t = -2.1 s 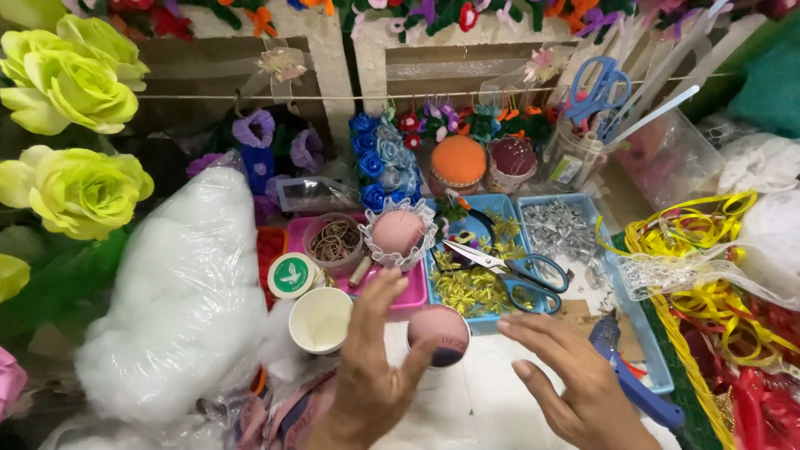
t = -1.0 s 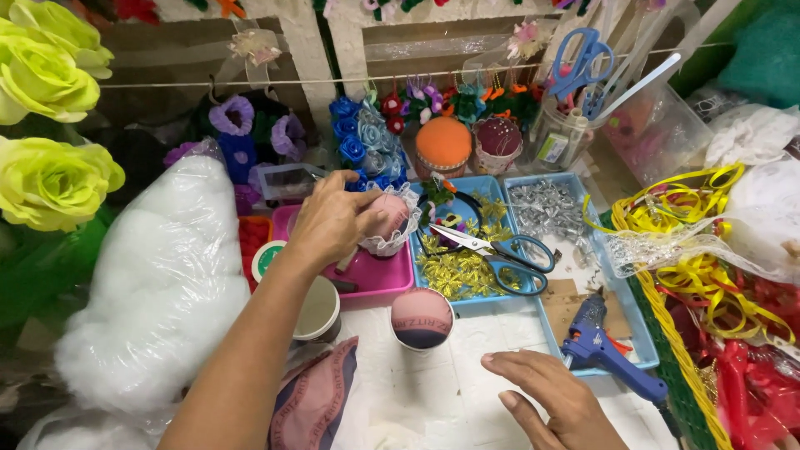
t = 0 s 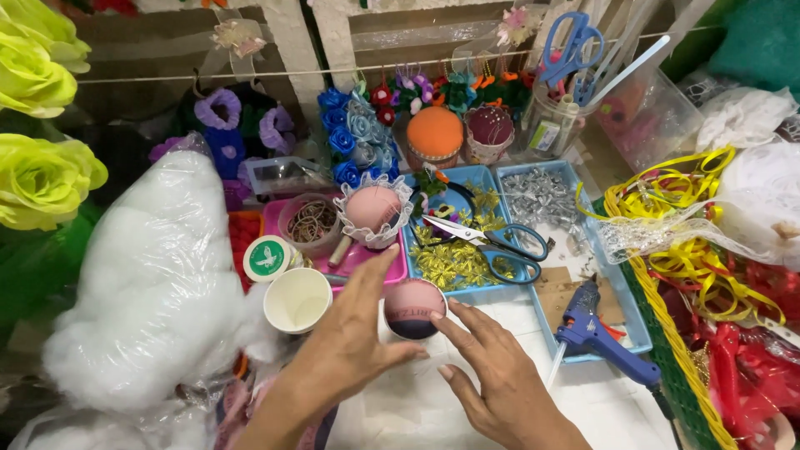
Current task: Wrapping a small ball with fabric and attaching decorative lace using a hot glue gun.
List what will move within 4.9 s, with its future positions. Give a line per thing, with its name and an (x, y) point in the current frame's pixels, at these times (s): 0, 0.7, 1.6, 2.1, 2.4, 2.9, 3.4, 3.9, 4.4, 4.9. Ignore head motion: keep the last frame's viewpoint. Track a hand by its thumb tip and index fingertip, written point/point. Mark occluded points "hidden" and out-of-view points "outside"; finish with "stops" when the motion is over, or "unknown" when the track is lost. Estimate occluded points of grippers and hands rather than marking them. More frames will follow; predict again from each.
pink and navy fabric-wrapped ball: (414, 307) (424, 331) (431, 340) (440, 343) (437, 340) (441, 344) (445, 342) (454, 349) (461, 348) (466, 340)
black paper coffee cup with stuffing: (414, 325) (414, 347) (421, 356) (420, 350) (422, 349) (426, 349) (430, 348) (431, 355) (433, 355) (438, 348)
left hand: (426, 356)/(396, 249) (447, 366)/(424, 292) (452, 384)/(429, 303) (461, 371)/(433, 308) (446, 357)/(429, 308) (440, 369)/(434, 310) (447, 366)/(434, 307) (461, 370)/(444, 318) (463, 387)/(444, 317) (461, 365)/(439, 310)
right hand: (442, 368)/(435, 315) (474, 380)/(462, 345) (461, 370)/(455, 313) (458, 362)/(457, 327) (451, 348)/(459, 339) (449, 358)/(438, 331) (450, 343)/(453, 343) (449, 337)/(463, 339) (467, 338)/(476, 336) (467, 331)/(480, 325)

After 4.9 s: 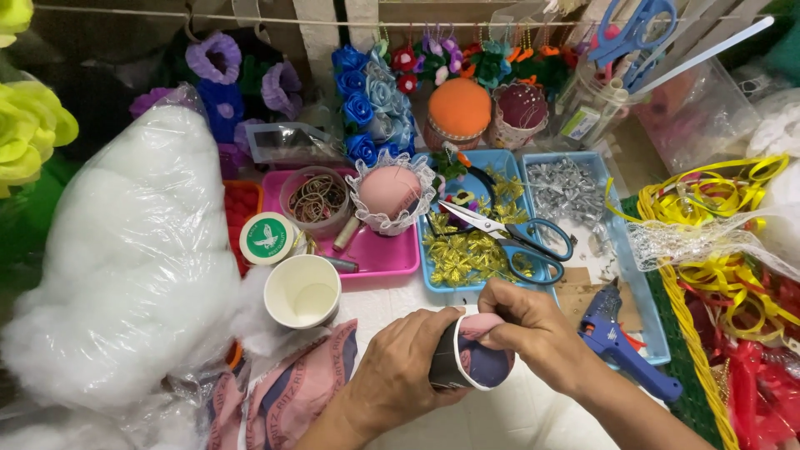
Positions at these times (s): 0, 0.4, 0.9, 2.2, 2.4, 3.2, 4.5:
pink and navy fabric-wrapped ball: (484, 347) (459, 345) (467, 360) (472, 343) (474, 340) (457, 367) (452, 329)
black paper coffee cup with stuffing: (452, 354) (435, 356) (440, 375) (440, 351) (442, 350) (428, 378) (427, 352)
left hand: (476, 373)/(457, 314) (452, 401)/(446, 310) (462, 427)/(463, 332) (467, 381)/(444, 306) (465, 377)/(443, 305) (451, 424)/(456, 353) (465, 370)/(450, 341)
right hand: (483, 335)/(498, 330) (496, 373)/(459, 307) (481, 373)/(448, 343) (471, 326)/(476, 323) (473, 323)/(478, 320) (469, 387)/(457, 358) (434, 311)/(460, 321)

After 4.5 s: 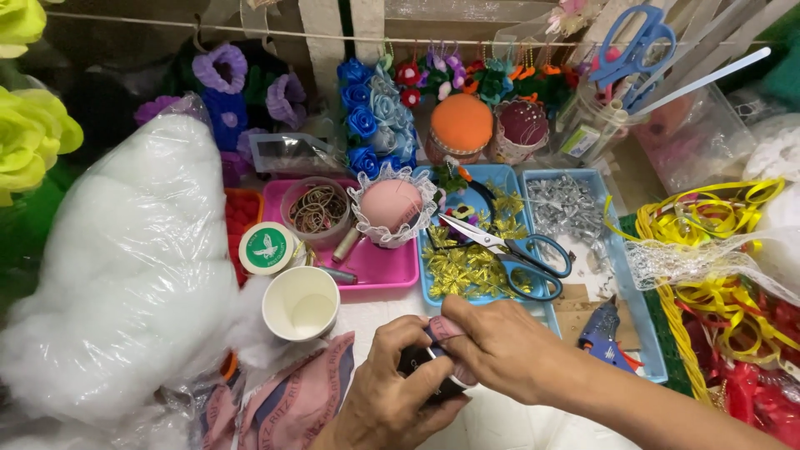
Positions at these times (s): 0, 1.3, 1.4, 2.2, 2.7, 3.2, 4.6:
pink and navy fabric-wrapped ball: (452, 346) (461, 322) (461, 324) (479, 300) (477, 316) (475, 310) (502, 326)
black paper coffee cup with stuffing: (428, 370) (433, 358) (432, 356) (430, 349) (432, 364) (440, 367) (447, 355)
left hand: (465, 389)/(451, 359) (465, 406)/(412, 300) (456, 395)/(413, 296) (447, 374)/(404, 310) (452, 388)/(424, 340) (453, 400)/(434, 344) (469, 396)/(464, 386)
right hand: (435, 327)/(460, 338) (469, 318)/(481, 317) (468, 323)/(471, 315) (494, 292)/(484, 287) (491, 309)/(470, 290) (494, 304)/(477, 291) (514, 319)/(490, 305)

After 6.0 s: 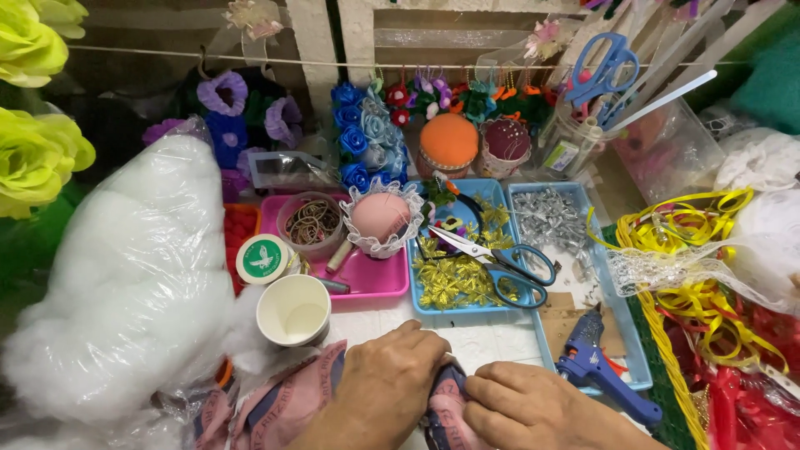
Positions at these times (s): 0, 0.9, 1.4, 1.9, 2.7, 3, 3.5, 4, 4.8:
pink and navy fabric-wrapped ball: (452, 410) (443, 415) (447, 422) (511, 345) (546, 322) (526, 325) (471, 376) stops
black paper coffee cup with stuffing: (442, 369) (438, 376) (422, 364) (406, 361) (392, 317) (385, 310) stops
left hand: (442, 361)/(435, 366) (443, 364)/(429, 369) (417, 337)/(410, 338) (410, 355)/(405, 325) (392, 362)/(394, 283) (406, 354)/(385, 281) (483, 423)/(470, 328) (468, 413)/(444, 330) (446, 385)/(454, 349)
right hand: (474, 414)/(468, 411) (469, 418)/(459, 417) (503, 436)/(486, 419) (533, 360)/(522, 323) (570, 346)/(563, 306) (558, 333)/(534, 302) (494, 373)/(477, 355) (492, 372)/(468, 345) (477, 392)/(460, 334)

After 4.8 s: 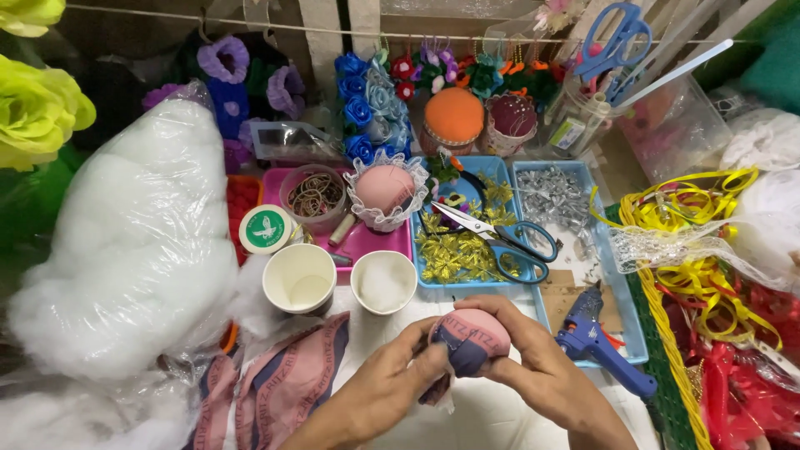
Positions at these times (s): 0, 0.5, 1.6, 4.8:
pink and navy fabric-wrapped ball: (469, 342) (479, 358) (451, 340) (459, 349)
left hand: (444, 356)/(452, 323) (479, 388)/(482, 308) (469, 354)/(474, 325) unknown
right hand: (474, 364)/(459, 308) (497, 343)/(467, 325) (466, 334)/(467, 333) (463, 330)/(483, 337)

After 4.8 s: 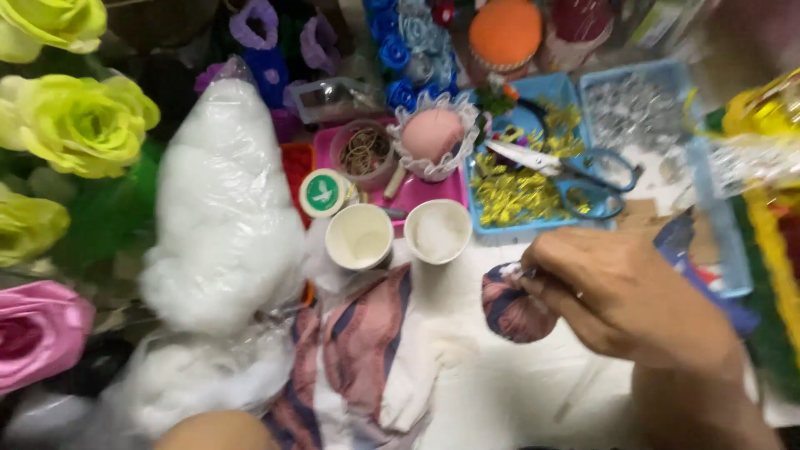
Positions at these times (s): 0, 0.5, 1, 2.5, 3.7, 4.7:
pink and navy fabric-wrapped ball: (518, 304) (514, 311) (506, 293) (481, 332) (485, 353) (497, 353)
right hand: (521, 286)/(543, 291) (518, 287)/(542, 291) (512, 260)/(532, 264) (490, 319)/(494, 315) (508, 327)/(505, 325) (569, 261)/(562, 261)

